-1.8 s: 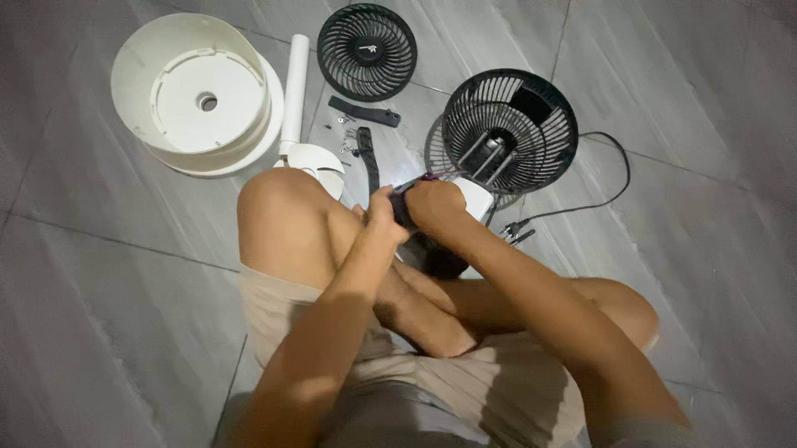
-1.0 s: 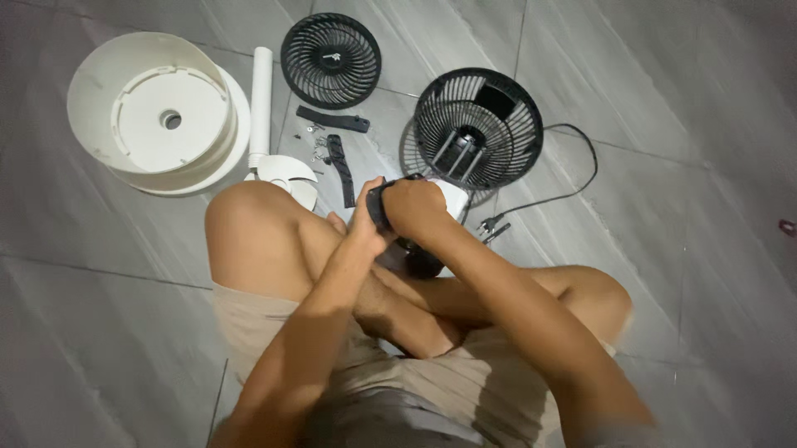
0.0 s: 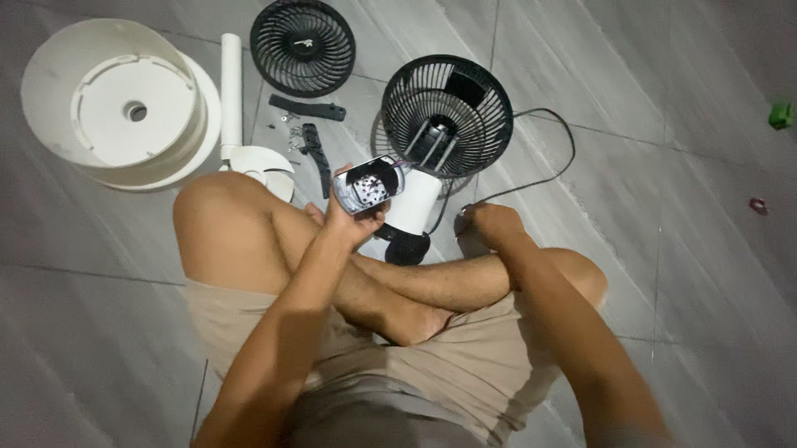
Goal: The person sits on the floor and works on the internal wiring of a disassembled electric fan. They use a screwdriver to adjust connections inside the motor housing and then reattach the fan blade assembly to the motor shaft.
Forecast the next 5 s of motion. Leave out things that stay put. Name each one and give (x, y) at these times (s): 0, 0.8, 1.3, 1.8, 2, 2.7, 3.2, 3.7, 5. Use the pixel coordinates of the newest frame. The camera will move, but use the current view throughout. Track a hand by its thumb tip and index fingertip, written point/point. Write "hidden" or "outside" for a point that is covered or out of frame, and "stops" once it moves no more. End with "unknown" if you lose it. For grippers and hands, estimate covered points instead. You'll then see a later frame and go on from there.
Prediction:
black motor housing: (369, 184) (377, 182) (378, 184) (375, 185) (374, 186) (383, 185) (383, 179) (385, 180) (390, 179)
black tweezers: (466, 220) (428, 185) hidden hidden hidden (359, 184) (363, 189) (365, 187) (370, 185)
black-handled screwdriver: (471, 212) (430, 235) stops
left hand: (345, 164)/(369, 175) (351, 161)/(371, 180) (352, 162)/(373, 179) (353, 162)/(374, 180) (352, 162)/(376, 178) (357, 162)/(377, 178) (354, 163)/(379, 174) (358, 162)/(388, 183) (358, 164)/(390, 181)
right hand: (476, 223)/(465, 222) (469, 193)/(465, 182) (379, 184)/(383, 187) (375, 191)/(370, 187) (374, 191)/(372, 189) (386, 183)/(382, 176) (387, 182)/(389, 177) (390, 183)/(391, 177) (395, 180)/(395, 173)

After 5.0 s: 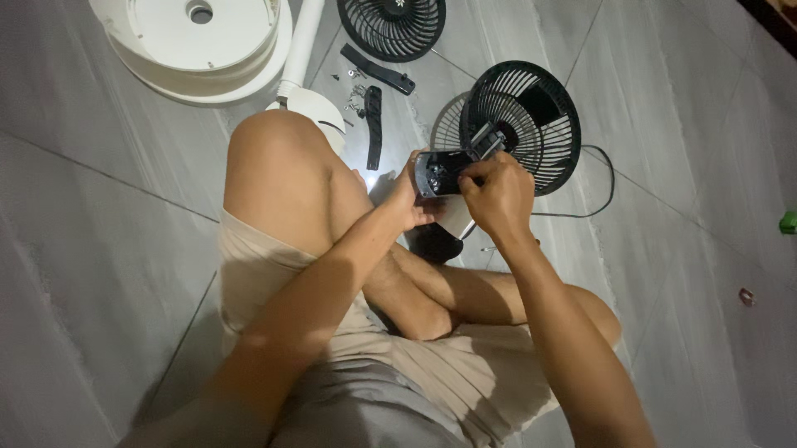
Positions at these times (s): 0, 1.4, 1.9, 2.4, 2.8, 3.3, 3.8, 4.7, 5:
black tweezers: (462, 178) hidden hidden hidden (479, 184) (470, 210) (472, 213) hidden hidden
right hand: (465, 179)/(467, 172) (468, 181)/(472, 174) (459, 172)/(465, 169) (459, 167)/(462, 168) (475, 185)/(476, 185) (479, 219)/(477, 217) (481, 221)/(480, 220) (466, 178)/(463, 181) (465, 177)/(463, 180)

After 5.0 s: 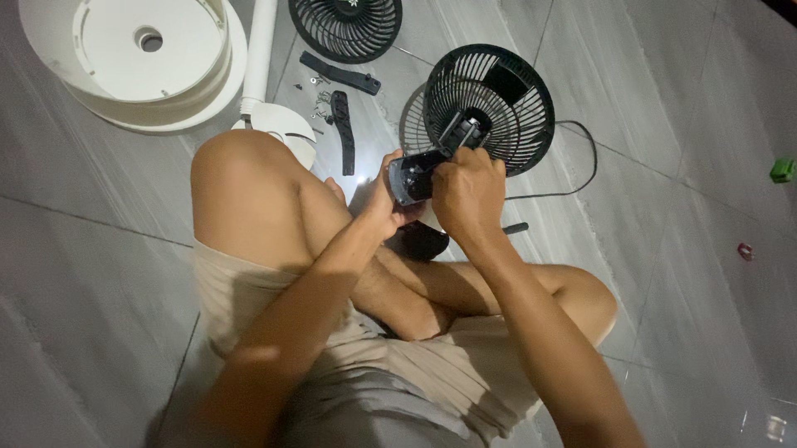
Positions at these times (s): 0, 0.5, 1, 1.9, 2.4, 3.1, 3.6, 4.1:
black tweezers: hidden hidden hidden (465, 208) (464, 190) (464, 176) hidden hidden
right hand: (440, 174)/(438, 178) (440, 174)/(437, 175) (440, 175)/(437, 178) (475, 209)/(478, 208) (474, 192)/(476, 189) (466, 184)/(472, 180) (442, 188)/(442, 184) (442, 188)/(437, 181)

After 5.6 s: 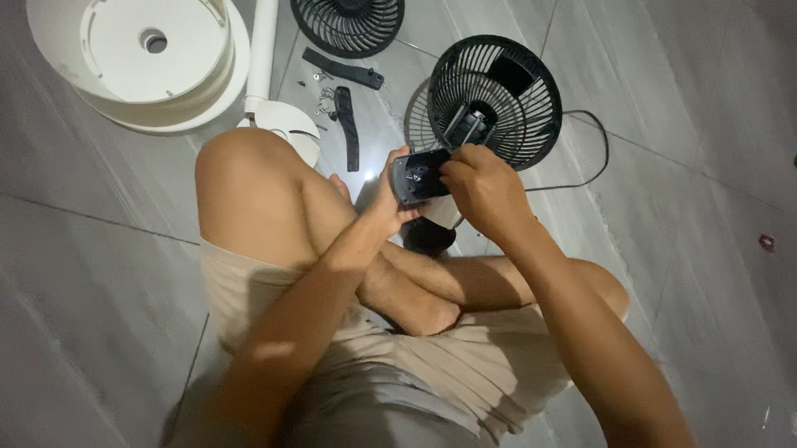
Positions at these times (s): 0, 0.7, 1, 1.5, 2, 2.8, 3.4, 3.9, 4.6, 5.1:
black motor housing: (420, 177) (417, 178) (426, 190) (423, 197) (437, 193) (440, 197) stops
black tweezers: hidden hidden (463, 184) (473, 195) (471, 204) (480, 213) (484, 192) (477, 187) (471, 186) (470, 186)
left hand: (401, 148)/(421, 168) (403, 149)/(419, 167) (405, 151)/(417, 167) (408, 175)/(419, 156) (430, 175)/(437, 171) (436, 182)/(439, 181) (437, 187)/(438, 182) stops
right hand: (448, 179)/(448, 172) (441, 173)/(441, 173) (461, 184)/(463, 179) (483, 198)/(478, 203) (473, 198)/(466, 202) (477, 197)/(475, 206) (484, 196)/(489, 186) (481, 193)/(486, 186) (477, 189)/(482, 188) (483, 188)/(485, 188)

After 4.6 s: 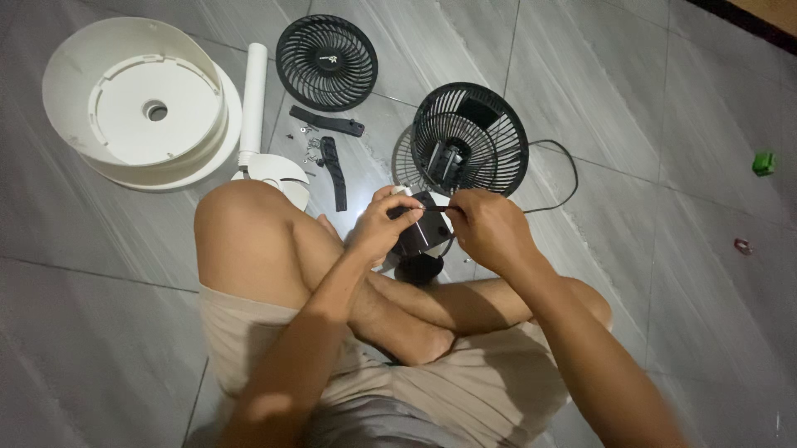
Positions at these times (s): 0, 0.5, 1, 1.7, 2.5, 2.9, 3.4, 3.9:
black motor housing: (422, 224) (423, 223) (450, 195) (391, 160) (417, 171) (434, 221) (431, 233) (445, 251)
black rear fan grille: (470, 143) (470, 143) (480, 132) (523, 160) stops
black tweezers: (445, 209) (444, 210) (458, 222) (459, 223) (475, 228) (476, 236) (467, 222) hidden
left hand: (420, 212)/(420, 210) (419, 213)/(418, 210) (415, 210)/(413, 202) (389, 175)/(353, 176) (418, 208)/(403, 153) (441, 245)/(413, 191) (440, 263)/(418, 210) (448, 286)/(438, 231)
right hand: (450, 212)/(455, 210) (457, 210)/(459, 211) (460, 227)/(463, 226) (461, 229)/(462, 227) (476, 235)/(474, 232) (480, 245)/(476, 239) (466, 224)/(463, 224) (442, 212)/(441, 210)

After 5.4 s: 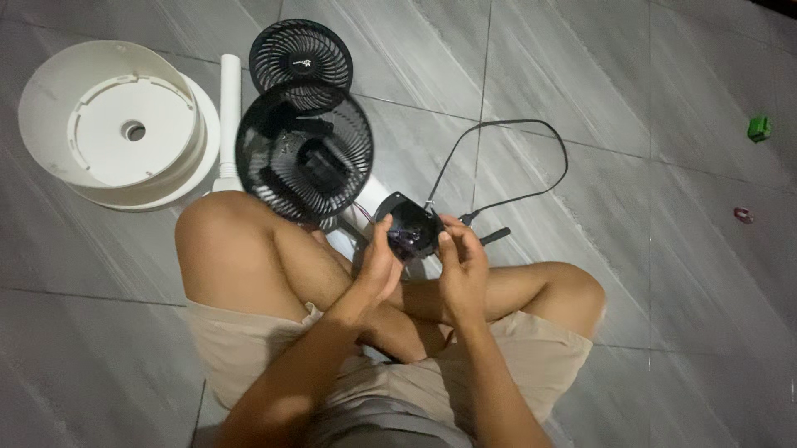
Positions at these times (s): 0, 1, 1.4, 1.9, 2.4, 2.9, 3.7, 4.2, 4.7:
black motor housing: (407, 228) (403, 244) (400, 238) (380, 214) (405, 226) (418, 244) (413, 234) stops
black rear fan grille: (304, 151) (404, 145) (460, 156) (472, 171) (469, 156) stops
white cylindrical fan base: (371, 202) (406, 218) (417, 214) (431, 229) (431, 229) (431, 229) (431, 229) hidden hidden
left hand: (384, 218)/(408, 217) (392, 209)/(413, 226) (384, 217)/(389, 225) (375, 218)/(362, 191) (411, 243)/(394, 204) (412, 272)/(409, 226) (414, 260)/(402, 217) (419, 260)/(402, 218) (422, 268)/(407, 220)
right hand: (446, 236)/(442, 235) (439, 187)/(441, 188) (466, 198)/(468, 202) (473, 217)/(472, 219) (440, 198)/(441, 198) (455, 196)/(451, 198) (466, 225)/(467, 221) (435, 235)/(442, 243) (429, 239)/(436, 238)

